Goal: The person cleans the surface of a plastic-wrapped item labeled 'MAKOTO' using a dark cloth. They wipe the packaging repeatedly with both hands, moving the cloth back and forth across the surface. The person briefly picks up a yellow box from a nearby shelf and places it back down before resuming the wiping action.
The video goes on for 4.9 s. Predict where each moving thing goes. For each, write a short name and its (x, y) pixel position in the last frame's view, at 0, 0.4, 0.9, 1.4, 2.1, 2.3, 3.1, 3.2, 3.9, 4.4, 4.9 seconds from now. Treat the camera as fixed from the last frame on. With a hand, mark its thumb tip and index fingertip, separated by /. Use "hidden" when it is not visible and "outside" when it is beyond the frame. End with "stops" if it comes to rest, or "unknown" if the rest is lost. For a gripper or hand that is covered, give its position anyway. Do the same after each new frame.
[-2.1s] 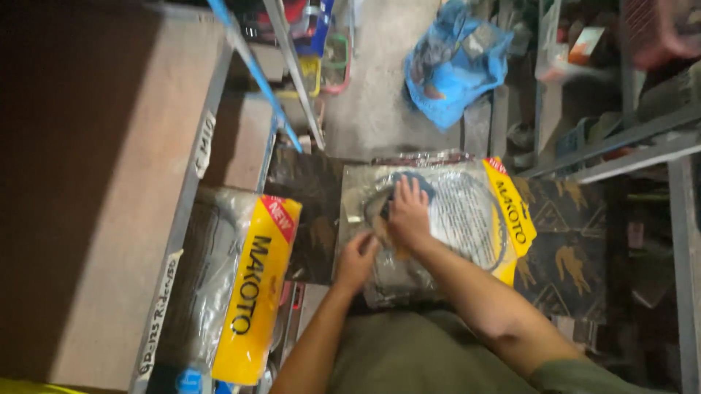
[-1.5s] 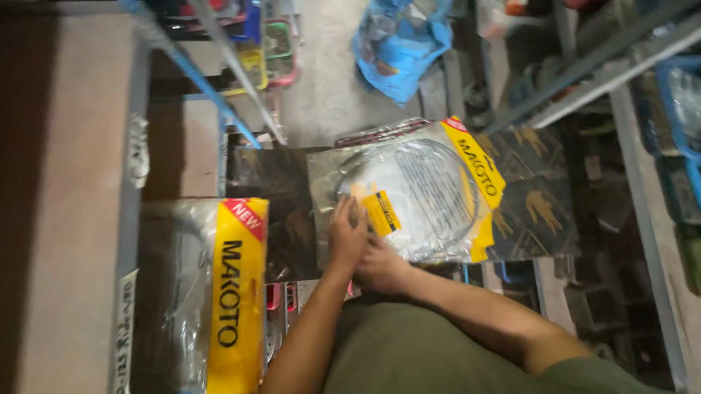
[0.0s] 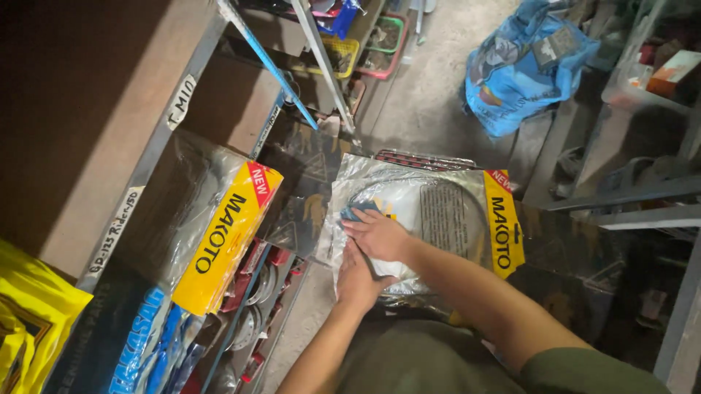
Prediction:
dark blue cloth: (357, 213) (435, 193) (451, 289) (365, 265) (448, 208) (409, 194) (356, 222) (366, 207) (438, 250) (359, 267) (474, 252)
plastic-wrapped MAKOTO cable package: (422, 227) (402, 239) (401, 239) (415, 238) (406, 240) (406, 237) (418, 234) (416, 233) (401, 239) (397, 240) (403, 224)
left hand: (396, 281)/(349, 241) (365, 268)/(343, 224) (358, 266)/(347, 230) (359, 253)/(352, 237) (369, 266)/(343, 230) (369, 266)/(344, 235) (353, 267)/(345, 249) (355, 265)/(345, 248) (340, 264)/(339, 248) (350, 258)/(348, 231) (409, 293)/(413, 254)
right hand: (355, 241)/(345, 230) (423, 208)/(422, 190) (442, 289)/(460, 278) (349, 287)/(344, 272) (432, 221)/(434, 203) (394, 214)/(391, 197) (354, 247)/(348, 232) (361, 227)/(353, 211) (419, 254)/(442, 239) (336, 293)/(340, 287) (469, 254)/(490, 246)

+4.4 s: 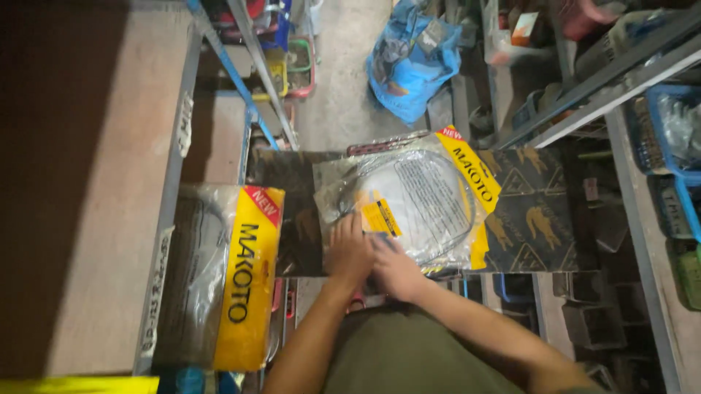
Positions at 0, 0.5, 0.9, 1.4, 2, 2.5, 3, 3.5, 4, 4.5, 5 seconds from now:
dark blue cloth: (380, 242) (464, 192) (433, 146) (337, 204) (461, 154) (390, 209) (419, 205) (461, 160) (392, 136) (357, 188) (455, 183)
plastic-wrapped MAKOTO cable package: (405, 202) (403, 187) (407, 192) (412, 183) (400, 198) (405, 202) (409, 199) (409, 184) (415, 183) (420, 186) (403, 199)
left hand: (368, 238)/(357, 212) (435, 244)/(423, 210) (435, 242)/(423, 211) (436, 257)/(421, 240) (416, 262)/(413, 234) (379, 231)/(376, 217) (397, 233)/(393, 213) (437, 231)/(417, 195) (434, 231)/(410, 202) (411, 239)/(395, 232) (397, 256)/(382, 238)
right hand: (370, 275)/(369, 269) (462, 194)/(474, 182) (433, 137)/(438, 124) (348, 231)/(335, 221) (454, 164)/(462, 153) (382, 236)/(379, 213) (406, 227)/(412, 205) (457, 163)/(464, 150) (385, 164)/(381, 139) (364, 206)/(355, 204) (448, 187)/(458, 170)

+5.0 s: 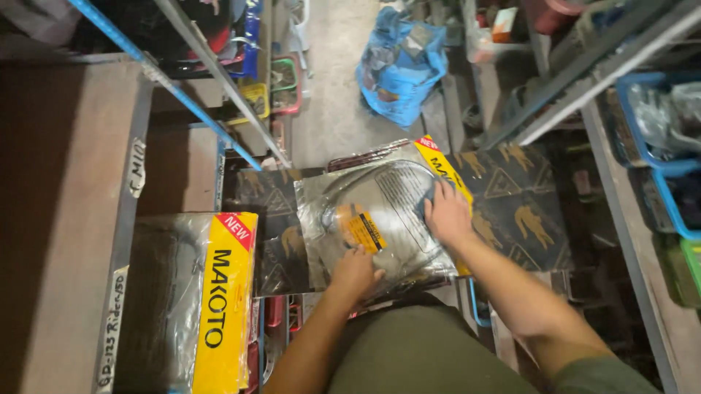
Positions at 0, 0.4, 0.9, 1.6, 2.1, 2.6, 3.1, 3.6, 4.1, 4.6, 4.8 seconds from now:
dark blue cloth: (434, 197) (421, 262) (432, 239) (347, 191) (359, 235) (375, 182) (353, 258) (445, 197) (443, 159) (461, 185) (453, 177)
plastic-wrapped MAKOTO cable package: (383, 217) (386, 217) (388, 215) (398, 207) (388, 203) (384, 206) (383, 210) (387, 206) (398, 205) (397, 203) (390, 205)
left hand: (380, 274)/(366, 257) (378, 272)/(367, 264) (380, 272)/(370, 263) (393, 270)/(374, 257) (366, 261)/(350, 253) (345, 248)/(337, 236) (345, 235)/(337, 221) (416, 243)/(402, 213) (428, 244)/(411, 208) (431, 241)/(411, 203) (422, 243)/(408, 208)
right hand: (427, 202)/(437, 184) (405, 281)/(410, 260) (436, 237)/(430, 220) (353, 206)/(341, 197) (368, 269)/(352, 256) (366, 206)/(361, 185) (356, 293)/(341, 282) (436, 209)/(440, 187) (439, 174)/(438, 151) (455, 203)/(455, 180) (443, 192)/(447, 171)

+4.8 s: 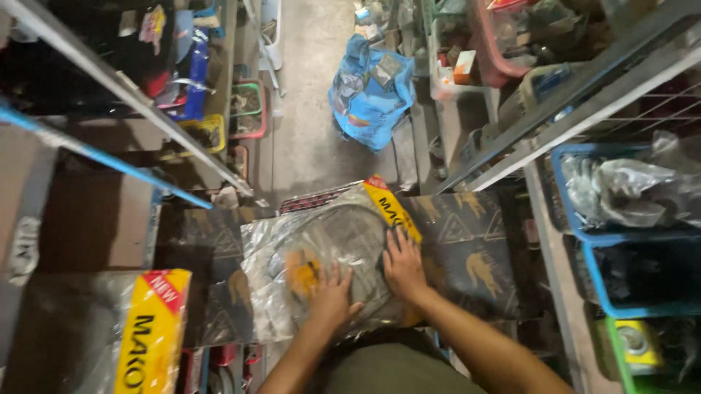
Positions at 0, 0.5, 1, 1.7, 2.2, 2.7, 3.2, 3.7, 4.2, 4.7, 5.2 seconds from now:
dark blue cloth: (395, 240) (278, 248) (306, 313) (392, 227) (336, 201) (297, 220) (265, 271) (339, 309) (383, 226) (326, 207) (283, 222)
plastic-wrapped MAKOTO cable package: (331, 263) (307, 281) (314, 274) (337, 260) (336, 264) (330, 263) (307, 282) (309, 280) (326, 266) (338, 268) (333, 258)
left hand: (360, 307)/(349, 267) (280, 325)/(282, 310) (290, 305)/(287, 291) (366, 311)/(352, 270) (356, 309)/(341, 267) (345, 313)/(334, 280) (280, 293)/(283, 281) (320, 301)/(322, 285) (356, 309)/(340, 266) (359, 305)/(341, 266) (353, 303)/(347, 279)
right hand: (384, 255)/(390, 233) (277, 288)/(259, 254) (292, 348)/(283, 331) (385, 240)/(383, 221) (331, 224)/(321, 205) (297, 245)/(281, 231) (261, 298)/(246, 290) (328, 337)/(318, 319) (373, 242)/(370, 223) (333, 229)/(315, 211) (290, 248)/(270, 236)

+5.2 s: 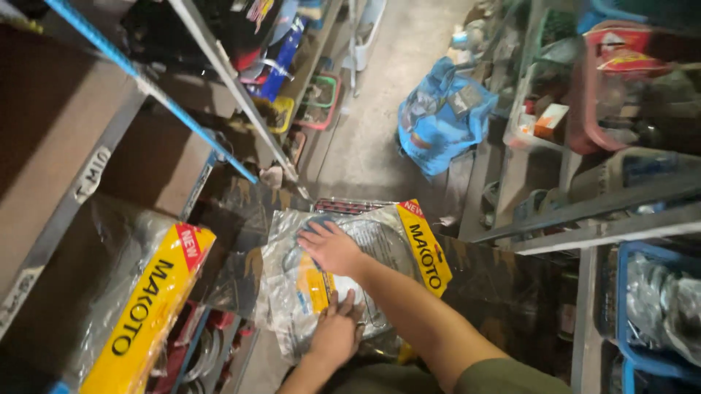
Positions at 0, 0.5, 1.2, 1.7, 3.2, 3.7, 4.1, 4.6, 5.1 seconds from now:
dark blue cloth: (317, 229) (404, 254) (283, 338) (398, 281) hidden (327, 333) (400, 316) (383, 245) (315, 246)
left hand: (359, 330)/(360, 304) (329, 311)/(329, 278) (322, 295)/(313, 280) (351, 305)/(329, 271) (294, 298)/(305, 283) (313, 305)/(319, 278) (350, 360)/(355, 308) (354, 345)/(358, 295) (358, 335)/(363, 304)
right hand: (315, 256)/(300, 238) (393, 268)/(396, 244) (266, 368)/(258, 344) (384, 296)/(391, 275) (282, 321)/(280, 309) (312, 367)/(305, 352) (389, 324)/(399, 302) (377, 261)/(374, 239) (318, 277)/(301, 258)

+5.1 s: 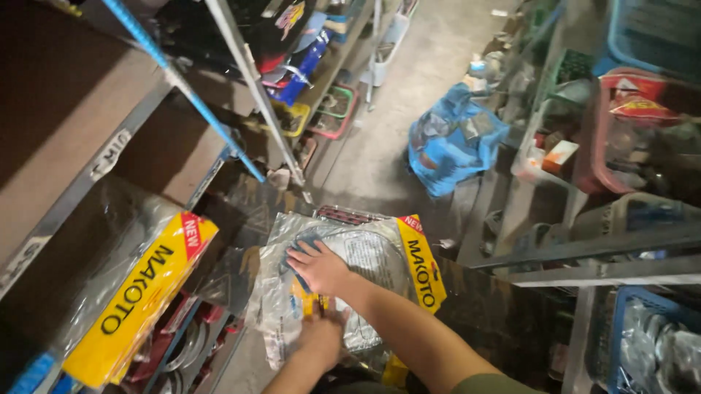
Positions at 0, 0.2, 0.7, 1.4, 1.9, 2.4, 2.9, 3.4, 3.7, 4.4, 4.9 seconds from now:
dark blue cloth: (305, 247) (313, 240) (398, 242) (401, 328) (416, 291) (330, 235) (256, 330) (320, 239) (410, 276) (327, 328) (408, 268)
plastic-wrapped MAKOTO cable package: (346, 288) (348, 292) (341, 284) (352, 275) (338, 286) (330, 295) (328, 296) (331, 296) (329, 291) (339, 283) (333, 286)
left hand: (338, 340)/(347, 309) (340, 347)/(349, 313) (340, 323)/(346, 308) (351, 334)/(354, 313) (349, 347)/(348, 320) (329, 342)/(334, 322) outside/(296, 389) (301, 345)/(300, 321) (313, 325)/(318, 293) (330, 310)/(322, 281) (347, 329)/(337, 280)
right hand: (305, 278)/(290, 258) (314, 265)/(298, 244) (391, 252)/(386, 239) (391, 333)/(402, 325) (411, 294)/(423, 282) (324, 246)/(323, 226) (269, 365)/(253, 353) (316, 257)/(312, 236) (405, 271)/(418, 268) (298, 348)/(304, 336) (398, 278)/(403, 258)

